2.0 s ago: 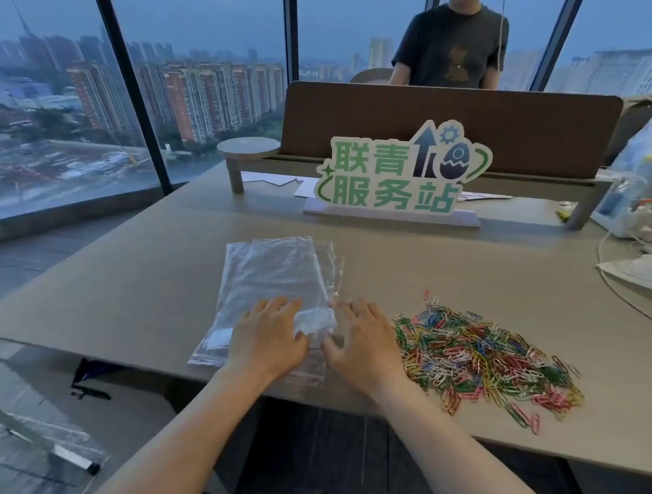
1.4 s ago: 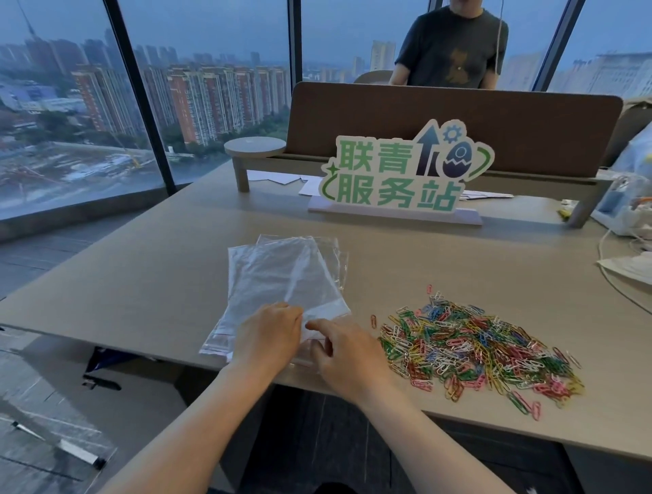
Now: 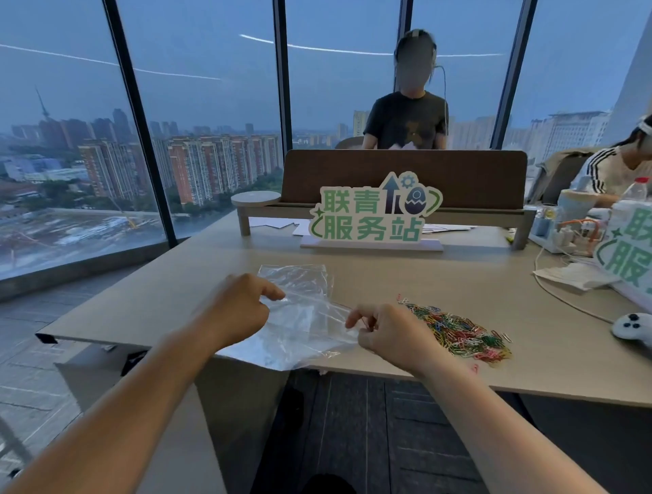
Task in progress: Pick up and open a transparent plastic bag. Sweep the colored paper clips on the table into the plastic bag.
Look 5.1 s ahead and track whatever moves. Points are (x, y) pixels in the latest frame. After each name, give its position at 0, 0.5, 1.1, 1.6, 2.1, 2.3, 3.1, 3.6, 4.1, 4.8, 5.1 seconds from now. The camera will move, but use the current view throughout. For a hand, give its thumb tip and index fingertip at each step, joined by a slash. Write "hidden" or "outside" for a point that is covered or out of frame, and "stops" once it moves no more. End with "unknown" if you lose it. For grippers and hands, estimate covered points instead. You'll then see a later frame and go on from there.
transparent plastic zip bag: (295, 332) (312, 394) (357, 461) (388, 463) (408, 452) (417, 449) (448, 456) (442, 461) (428, 462) (418, 461) (417, 453)
pile of colored paper clips: (458, 333) (458, 333) (458, 333) (458, 333) (458, 333) (458, 333) (419, 333) (419, 334) (418, 333) (419, 334) (414, 330)
left hand: (252, 305)/(285, 293) (284, 331)/(305, 337) (332, 405)/(356, 403) (358, 428)/(378, 424) (377, 415)/(391, 416) (387, 412)/(399, 420) (421, 415)/(422, 397) (417, 408)/(411, 384) (409, 402)/(400, 373) (399, 401)/(402, 384) (396, 401)/(388, 371)
right hand: (362, 334)/(347, 328) (398, 358)/(384, 369) (427, 408)/(415, 419) (436, 418)/(421, 414) (455, 398)/(439, 400) (478, 379)/(460, 378) (479, 359)/(485, 338) (456, 364)/(455, 338) (444, 373)/(443, 345) (443, 385)/(425, 348) (427, 362)/(421, 333)

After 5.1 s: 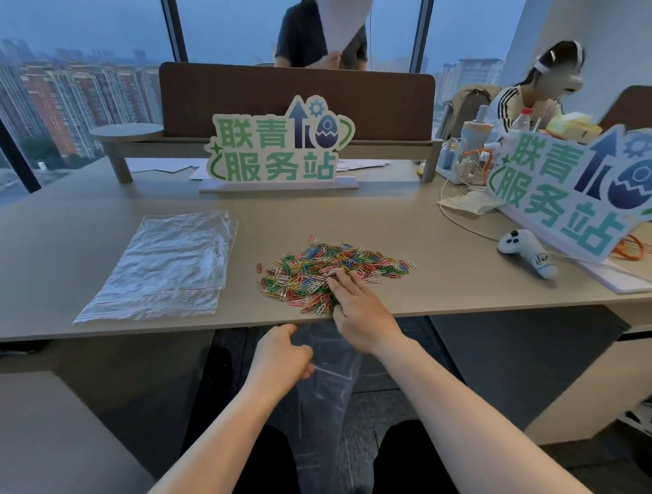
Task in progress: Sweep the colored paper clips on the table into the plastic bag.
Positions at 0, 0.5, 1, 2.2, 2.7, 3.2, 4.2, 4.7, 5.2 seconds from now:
transparent plastic zip bag: (326, 392) (317, 396) (310, 396) (307, 392) (296, 397) (295, 394) (281, 402) (282, 394) (280, 387)
left hand: (303, 346)/(296, 317) (294, 343)/(290, 319) (290, 351)/(295, 324) (283, 353)/(277, 321) (276, 352)/(269, 321) (271, 354)/(262, 322) (260, 353)/(255, 323) (256, 355)/(250, 323) (251, 354)/(249, 324)
right hand: (335, 300)/(329, 272) (318, 314)/(313, 287) (326, 318)/(311, 286) (314, 302)/(306, 275) (304, 325)/(290, 297) (313, 306)/(295, 276) (286, 332)/(271, 301) (301, 305)/(280, 272) (267, 290)/(260, 268)

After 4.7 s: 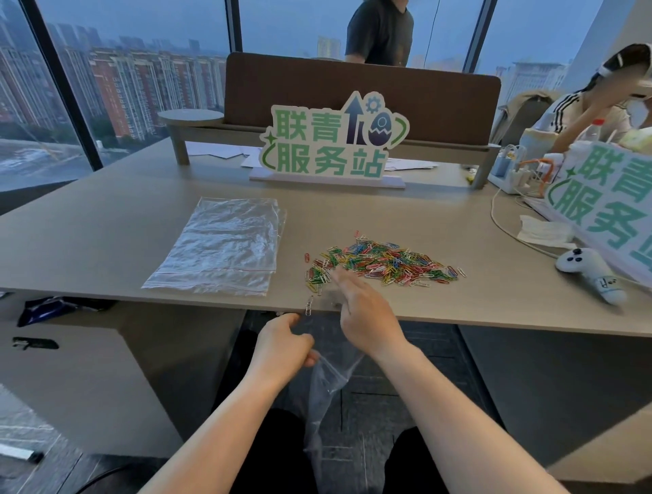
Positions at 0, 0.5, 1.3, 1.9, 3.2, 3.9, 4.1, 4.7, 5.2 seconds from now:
transparent plastic zip bag: (324, 382) (324, 375) (315, 378) (306, 386) (304, 388) (345, 375) (352, 376) (365, 378) (366, 381)
left hand: (303, 340)/(297, 309) (298, 339)/(297, 311) (292, 336)/(283, 306) (288, 338)/(298, 320) (288, 340)/(302, 320) (322, 343)/(316, 313) (330, 342)/(322, 312) (345, 344)/(336, 314) (349, 343)/(341, 317)
right hand: (350, 298)/(332, 264) (316, 279)/(309, 258) (315, 294)/(309, 272) (310, 318)/(299, 291) (311, 328)/(285, 309) (387, 275)/(388, 254) (382, 277)/(380, 257) (394, 281)/(390, 256) (388, 300)/(382, 271)

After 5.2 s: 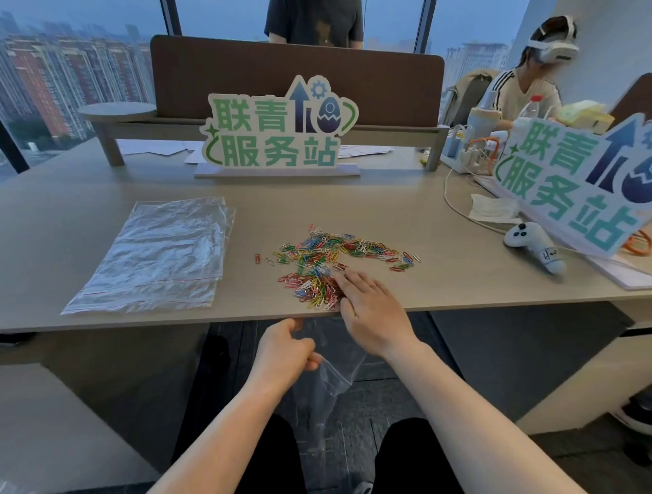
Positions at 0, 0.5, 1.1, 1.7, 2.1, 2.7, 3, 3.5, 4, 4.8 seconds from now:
transparent plastic zip bag: (326, 382) (320, 389) (320, 388) (316, 385) (309, 389) (306, 385) (300, 386) (295, 392) (301, 383) (292, 385)
left hand: (305, 345)/(297, 317) (305, 343)/(302, 316) (301, 346)/(296, 318) (295, 345)/(286, 314) (293, 343)/(289, 315) (284, 346)/(281, 317) (280, 344)/(278, 316) (277, 346)/(282, 320) (275, 346)/(266, 317) (269, 346)/(271, 319)
right hand: (342, 296)/(334, 266) (331, 312)/(330, 282) (341, 305)/(332, 274) (328, 299)/(320, 273) (320, 322)/(312, 288) (318, 296)/(304, 266) (311, 302)/(300, 275) (308, 325)/(295, 293) (313, 287)/(300, 258) (290, 298)/(289, 273)

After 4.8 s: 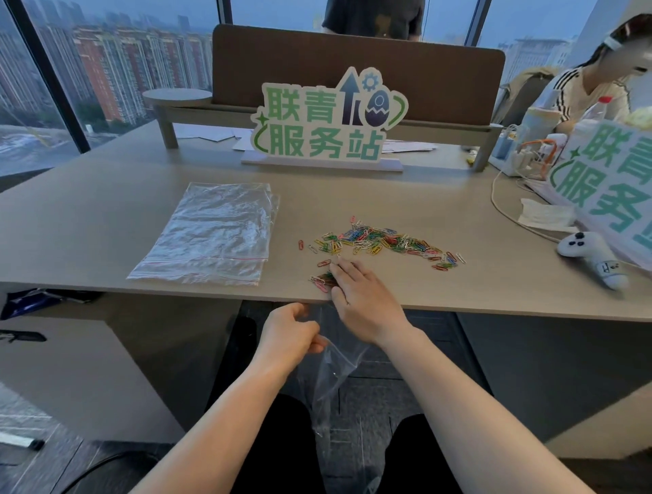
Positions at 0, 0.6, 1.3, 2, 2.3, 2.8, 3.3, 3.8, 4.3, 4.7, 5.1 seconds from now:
transparent plastic zip bag: (329, 369) (324, 369) (318, 374) (314, 377) (318, 377) (353, 366) (371, 362) (370, 366) (365, 368) (355, 370) (343, 374)
left hand: (310, 329)/(312, 303) (304, 329)/(297, 300) (299, 328)/(298, 302) (296, 329)/(299, 305) (298, 331)/(307, 307) (329, 336)/(321, 305) (345, 335)/(339, 307) (347, 334)/(341, 306) (343, 334)/(338, 305) (338, 331)/(330, 302) (333, 329)/(343, 308)
right hand: (333, 285)/(332, 261) (337, 286)/(333, 261) (328, 294)/(323, 264) (314, 311)/(300, 284) (336, 309)/(316, 285) (414, 276)/(413, 248) (410, 255)/(425, 239) (382, 270)/(394, 248) (384, 273)/(389, 251) (359, 284)/(362, 259) (345, 301)/(349, 272)

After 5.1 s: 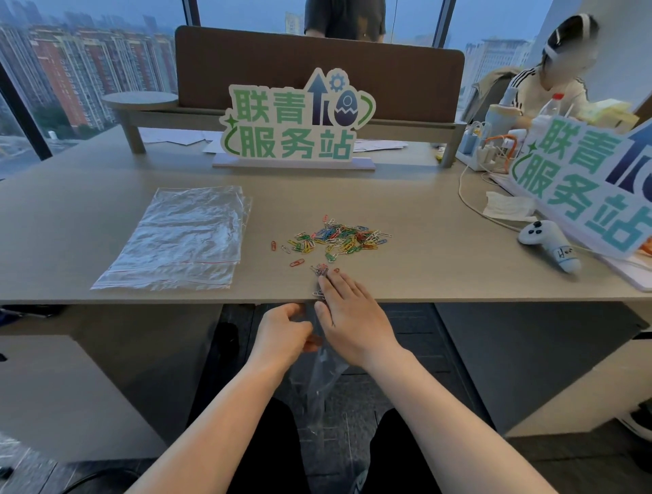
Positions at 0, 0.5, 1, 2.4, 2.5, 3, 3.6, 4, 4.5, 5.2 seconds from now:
transparent plastic zip bag: (318, 371) (319, 372) (325, 358) (323, 354) (325, 356) (323, 363) (313, 372) (308, 377) (315, 361) (308, 363)
pile of colored paper clips: (336, 241) (335, 242) (330, 239) (326, 246) (324, 246) (319, 244) (318, 245) (317, 245) (315, 241) (315, 239)
left hand: (307, 327)/(316, 305) (307, 329)/(312, 309) (302, 331)/(293, 304) (297, 332)/(294, 304) (297, 331)/(294, 304) (299, 330)/(296, 303) (301, 326)/(312, 305) (302, 329)/(312, 304) (294, 330)/(293, 303) (286, 330)/(280, 303)
right hand: (317, 298)/(321, 270) (327, 302)/(318, 281) (345, 257)/(351, 233) (353, 243)/(364, 230) (350, 248)/(357, 233) (323, 278)/(325, 253) (315, 304)/(314, 274) (314, 315)/(308, 286) (320, 268)/(320, 242) (305, 280)/(303, 257)

